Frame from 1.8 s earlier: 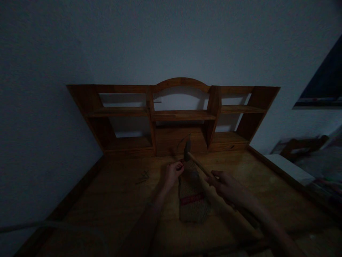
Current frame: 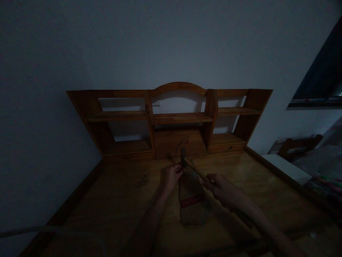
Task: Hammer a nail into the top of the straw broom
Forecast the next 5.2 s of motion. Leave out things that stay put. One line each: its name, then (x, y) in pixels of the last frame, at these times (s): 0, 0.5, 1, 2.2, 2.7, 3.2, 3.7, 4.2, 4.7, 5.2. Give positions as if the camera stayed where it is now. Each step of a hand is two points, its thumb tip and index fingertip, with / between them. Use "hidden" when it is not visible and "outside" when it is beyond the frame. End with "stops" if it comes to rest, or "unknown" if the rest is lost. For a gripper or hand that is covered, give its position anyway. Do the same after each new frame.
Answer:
wooden-handled hammer: (199, 173) (200, 170) (207, 171) (243, 182) (246, 185) (245, 184) (243, 183) stops
small metal nail: (182, 168) (181, 166) (181, 165) hidden hidden hidden (148, 195) stops
right hand: (203, 181)/(205, 188) (204, 179)/(205, 185) (210, 180)/(211, 185) (245, 202)/(238, 202) (246, 201)/(240, 204) (247, 199)/(240, 201) (244, 199)/(239, 202) (243, 199)/(237, 199) (243, 200)/(239, 203) (242, 199)/(238, 204)

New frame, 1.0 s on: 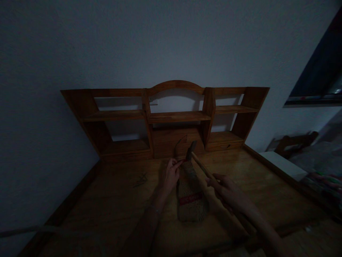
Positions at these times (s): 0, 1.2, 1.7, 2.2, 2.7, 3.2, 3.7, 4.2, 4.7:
wooden-handled hammer: (204, 169) (240, 180) (243, 182) (242, 182) (240, 181) (239, 180) (239, 180) (237, 181) (226, 176)
small metal nail: (179, 163) hidden hidden hidden (147, 194) stops
right hand: (208, 178)/(208, 183) (242, 199)/(235, 199) (243, 198)/(237, 201) (244, 196)/(237, 198) (241, 196)/(236, 199) (240, 196)/(234, 196) (240, 197)/(236, 200) (239, 196)/(235, 201) (231, 192)/(230, 192)

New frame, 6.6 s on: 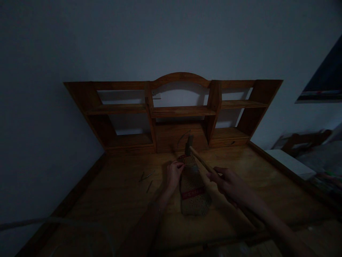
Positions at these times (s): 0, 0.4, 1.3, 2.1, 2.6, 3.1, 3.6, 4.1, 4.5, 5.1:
wooden-handled hammer: (204, 163) (202, 170) (201, 169) (201, 168) (200, 169) (200, 168) (200, 168) (201, 169) (212, 162) (225, 174)
left hand: (184, 166)/(185, 165) (183, 167)/(185, 166) (184, 167)/(185, 167) (183, 166)/(184, 166) (183, 167)/(184, 167) (183, 166)/(184, 167) (183, 167)/(184, 167) (183, 166)/(184, 167) (185, 164)/(185, 157) (186, 164)/(186, 160)
right hand: (209, 173)/(210, 180) (208, 182)/(210, 188) (205, 178)/(208, 185) (207, 178)/(208, 185) (205, 178)/(208, 186) (205, 178)/(208, 185) (205, 177)/(208, 184) (207, 180)/(209, 186) (217, 173)/(218, 180) (230, 188)/(226, 193)

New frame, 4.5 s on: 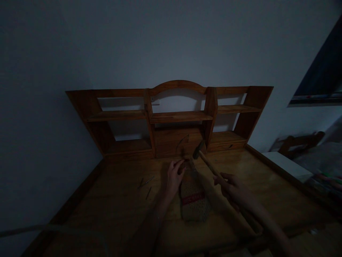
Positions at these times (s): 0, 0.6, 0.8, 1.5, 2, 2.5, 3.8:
wooden-handled hammer: (211, 166) (224, 178) (226, 178) (230, 179) (232, 178) (234, 178) (236, 179)
right hand: (216, 177)/(217, 184) (229, 192)/(225, 197) (232, 192)/(227, 194) (234, 192)/(231, 198) (237, 193)/(233, 197) (237, 196)/(234, 197) (239, 197)/(238, 202)

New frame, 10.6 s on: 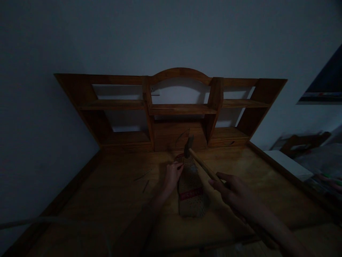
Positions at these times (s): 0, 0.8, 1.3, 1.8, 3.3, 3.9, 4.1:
wooden-handled hammer: (206, 168) (205, 172) (204, 172) (204, 171) (201, 177) (203, 174) (204, 169)
right hand: (212, 180)/(212, 183) (211, 184)/(211, 188) (210, 184)/(211, 190) (209, 184)/(210, 188) (207, 188)/(208, 193) (208, 186)/(209, 192) (210, 183)/(211, 189)

